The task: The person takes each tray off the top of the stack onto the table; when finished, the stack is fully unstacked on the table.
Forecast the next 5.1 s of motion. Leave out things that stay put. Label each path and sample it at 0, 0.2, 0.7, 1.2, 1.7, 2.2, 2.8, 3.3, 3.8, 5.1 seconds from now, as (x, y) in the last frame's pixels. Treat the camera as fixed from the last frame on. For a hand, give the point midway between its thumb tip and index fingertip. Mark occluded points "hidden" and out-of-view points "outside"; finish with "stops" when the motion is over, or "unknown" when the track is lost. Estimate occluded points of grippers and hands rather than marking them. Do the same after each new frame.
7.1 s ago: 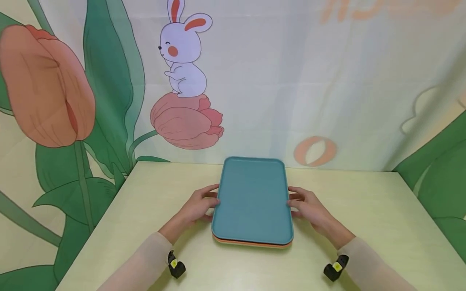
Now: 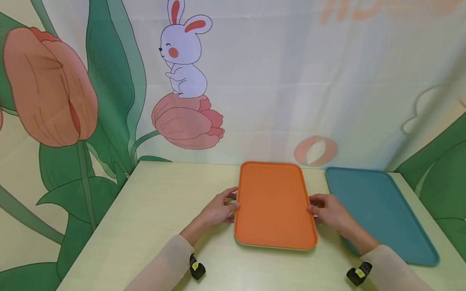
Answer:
orange tray: (275, 204) (274, 204) (286, 205) (300, 206) (303, 207) (304, 207) (304, 206) (302, 207) (302, 207) (234, 196)
left hand: (239, 192) (239, 194) (249, 196) (260, 196) (263, 196) (265, 196) (264, 194) (263, 193) (263, 193) (204, 187)
right hand: (301, 200) (301, 200) (311, 201) (323, 200) (327, 200) stops

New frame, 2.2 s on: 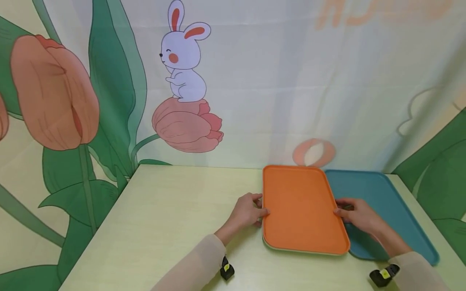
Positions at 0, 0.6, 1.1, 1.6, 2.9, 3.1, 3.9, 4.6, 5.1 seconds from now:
orange tray: (303, 209) (302, 208) (301, 209) (301, 210) (234, 199) (229, 200) (230, 204) (225, 209) (225, 209)
left hand: (264, 199) (263, 197) (262, 196) (262, 196) (203, 190) (199, 191) (199, 194) (201, 195) (234, 191)

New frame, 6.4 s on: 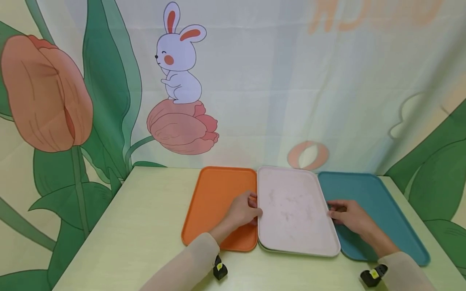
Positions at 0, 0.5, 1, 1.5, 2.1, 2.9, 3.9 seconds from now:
off-white tray: (296, 210) (296, 208) (292, 202) (255, 196) (201, 189) (162, 197) (156, 202)
left hand: (258, 201) (260, 194) (255, 190) (221, 185) (174, 182) (138, 190) (133, 193)

